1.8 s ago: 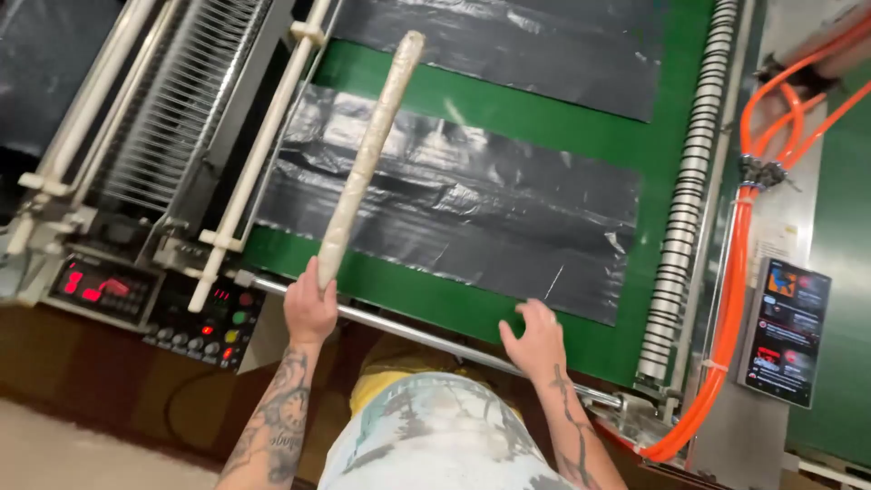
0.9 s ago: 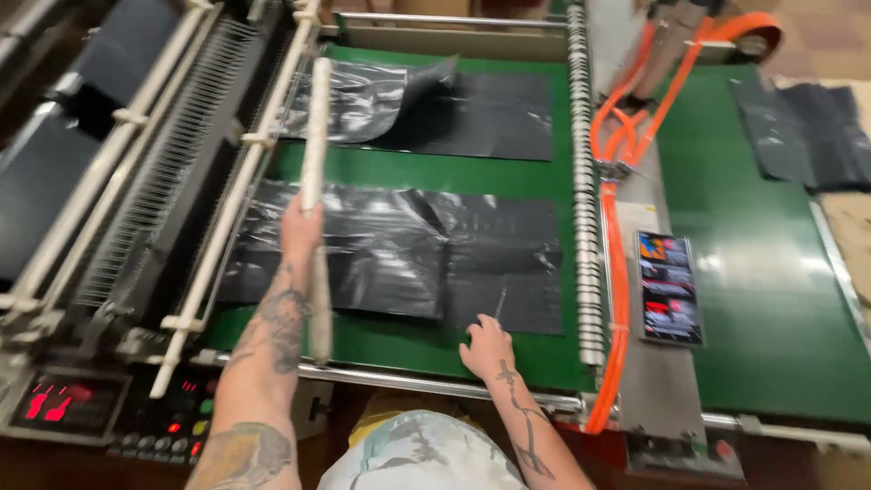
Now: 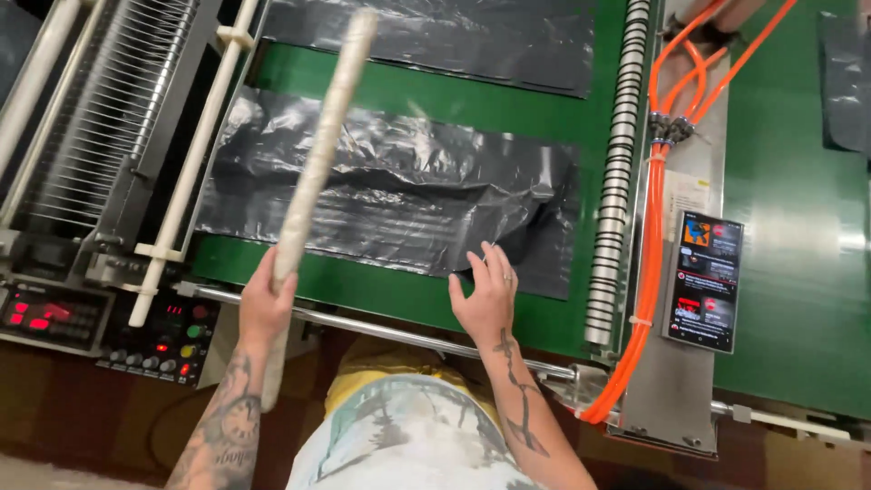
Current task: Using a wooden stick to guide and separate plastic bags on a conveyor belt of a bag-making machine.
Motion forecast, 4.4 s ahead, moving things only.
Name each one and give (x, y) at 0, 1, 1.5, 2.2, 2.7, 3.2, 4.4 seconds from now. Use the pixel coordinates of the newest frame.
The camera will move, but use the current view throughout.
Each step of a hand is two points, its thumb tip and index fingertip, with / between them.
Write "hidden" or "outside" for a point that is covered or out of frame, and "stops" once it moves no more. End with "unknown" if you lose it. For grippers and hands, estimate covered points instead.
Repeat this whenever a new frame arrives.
tape-wrapped wooden stick: (305, 201) (499, 165) (391, 180) (256, 137) (544, 173) (257, 184) (465, 146)
left hand: (297, 278)/(276, 247) (507, 176)/(498, 153) (372, 232)/(368, 194) (264, 159)/(240, 131) (546, 190)/(540, 166) (275, 206)/(256, 180) (477, 133)/(475, 123)
right hand: (456, 276)/(469, 255) (462, 331)/(471, 336) (461, 324)/(470, 324) (438, 297)/(461, 268) (464, 331)/(468, 330) (450, 339)/(467, 343) (449, 327)/(462, 332)

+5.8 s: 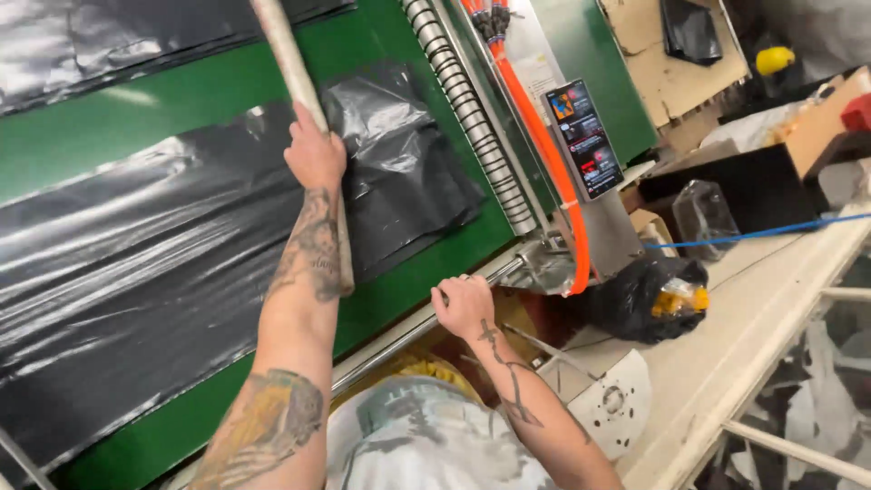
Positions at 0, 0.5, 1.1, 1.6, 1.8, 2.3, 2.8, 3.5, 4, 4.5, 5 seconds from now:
tape-wrapped wooden stick: (310, 116) (221, 263) (21, 362) (300, 110) (266, 148) (131, 347) (22, 240) (283, 154) (96, 385) (151, 187) (322, 161)
left hand: (332, 136)/(295, 101) (252, 319)/(202, 287) (87, 351)/outside (312, 113)/(285, 89) (268, 132)/(254, 113) (200, 397)/(138, 397) (80, 264)/outside (296, 145)/(279, 116) (167, 408)/(96, 416) (179, 193)/(114, 176) (331, 156)/(311, 133)
right hand: (432, 293)/(443, 301) (420, 298)/(423, 281) (382, 279)/(382, 270) (389, 278)/(405, 277) (382, 273)/(407, 279) (371, 288)/(367, 250) (374, 293)/(375, 271) (373, 285)/(389, 279) (377, 285)/(375, 258) (395, 293)/(395, 276) (420, 303)/(427, 296)

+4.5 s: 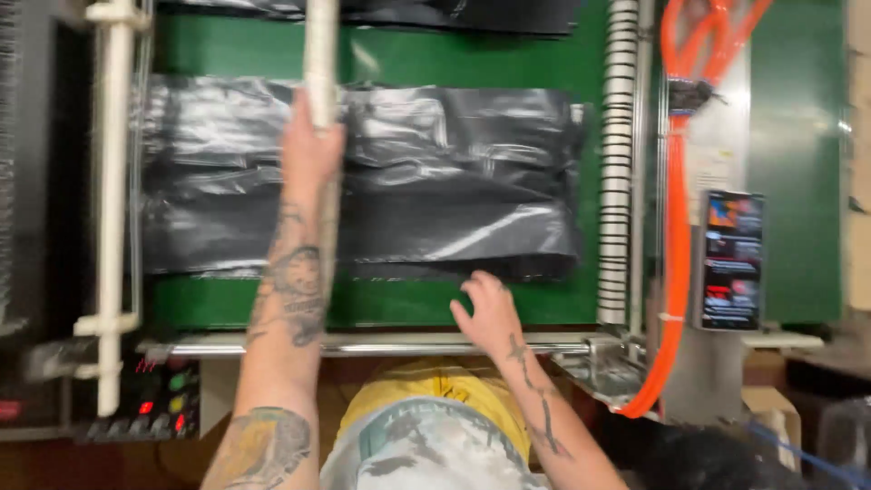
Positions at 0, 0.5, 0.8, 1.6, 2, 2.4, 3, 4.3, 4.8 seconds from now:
tape-wrapped wooden stick: (323, 109) (460, 154) (331, 158) (365, 102) (555, 124) (403, 117) (287, 158) (218, 211) (285, 230)
left hand: (338, 123)/(304, 88) (469, 152)/(465, 126) (344, 194)/(313, 154) (250, 285)/(246, 276) (353, 249)/(342, 227) (291, 284)/(280, 271) (242, 299)/(240, 289) (245, 298)/(246, 307) (243, 303)/(240, 307)
right hand: (454, 302)/(463, 288) (470, 326)/(481, 324) (377, 340)/(378, 301) (384, 237)/(395, 222) (510, 217)/(518, 220) (416, 279)/(422, 248) (377, 306)/(401, 300) (343, 322)/(316, 275) (332, 290)/(321, 244)

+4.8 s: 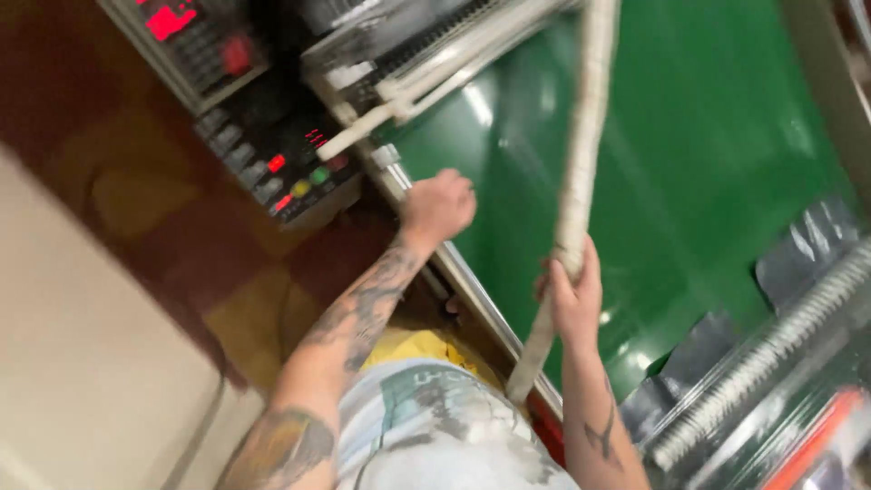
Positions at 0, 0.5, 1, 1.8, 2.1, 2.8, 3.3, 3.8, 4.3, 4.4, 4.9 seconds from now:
tape-wrapped wooden stick: (577, 197) (643, 215) (664, 322) (670, 265) (692, 215) (662, 176) (722, 290) (739, 143) (682, 122) (687, 185) (719, 266)
left hand: (469, 196)/(462, 196) (463, 191)/(466, 188) (458, 189)/(458, 188) (460, 194)/(454, 186) (464, 193)/(457, 186) (531, 185)/(532, 160) (524, 240)/(532, 200) (452, 204)/(444, 188) (453, 166)/(446, 171) (454, 176)/(447, 178) (466, 193)/(454, 205)
right hand: (554, 264)/(582, 231) (619, 245)/(635, 231) (649, 333)/(646, 330) (640, 293)/(644, 285) (645, 252)/(663, 243) (633, 193)/(666, 190) (700, 288)/(727, 298) (669, 207)/(707, 179) (632, 165)/(666, 148) (645, 202)/(682, 198) (695, 267)/(700, 272)

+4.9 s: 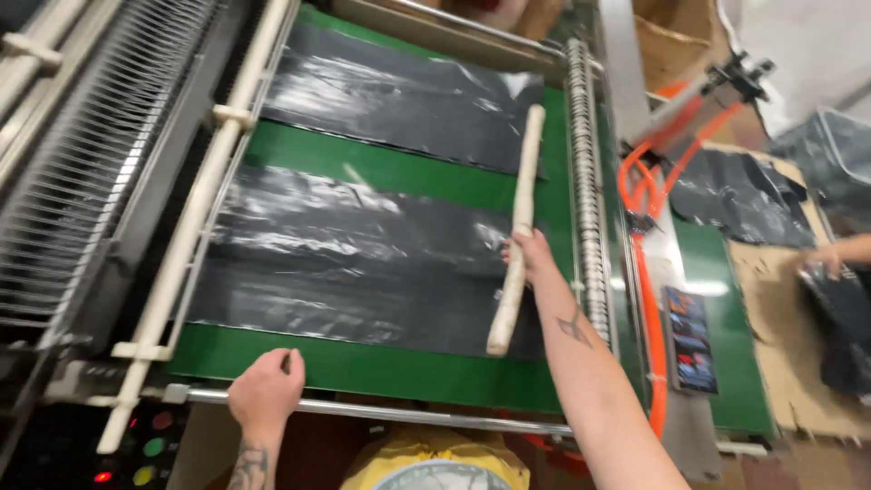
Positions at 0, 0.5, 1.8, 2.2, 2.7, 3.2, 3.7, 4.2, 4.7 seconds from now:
tape-wrapped wooden stick: (523, 218) (384, 178) (500, 232) (385, 199) (461, 195) (541, 209) (438, 180) (399, 184) (547, 216)
right hand: (511, 233)/(519, 231) (391, 210)/(406, 168) (477, 268)/(479, 249) (384, 251)/(384, 247) (447, 225)/(459, 220) (533, 232)/(535, 235) (435, 225)/(431, 209) (396, 220)/(403, 209) (534, 244)/(541, 247)

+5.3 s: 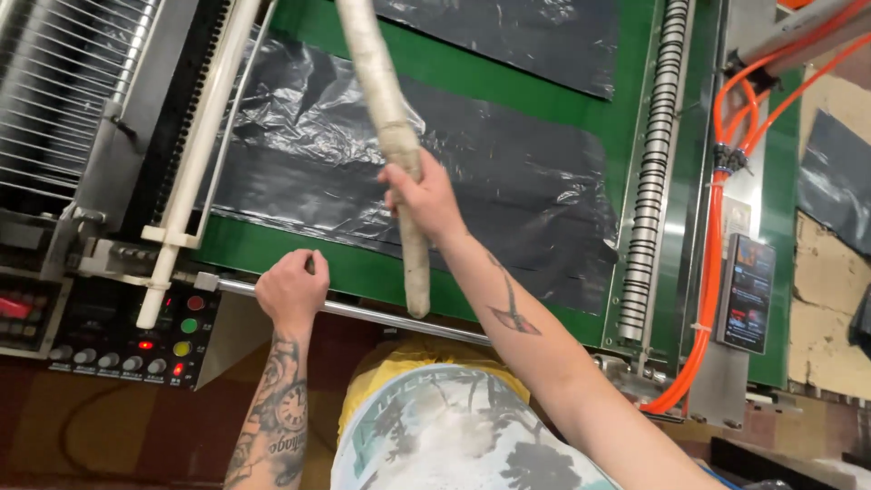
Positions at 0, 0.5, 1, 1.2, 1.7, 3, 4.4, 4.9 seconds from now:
tape-wrapped wooden stick: (389, 120) (452, 114) (599, 158) (590, 137) (411, 150) (496, 121) (570, 129) (423, 116)
right hand: (390, 166)/(391, 157) (440, 141)/(444, 145) (582, 181)/(584, 178) (573, 162)/(575, 152) (411, 212)/(419, 170) (485, 181)/(498, 146) (557, 166)/(558, 160) (423, 162)/(428, 128)

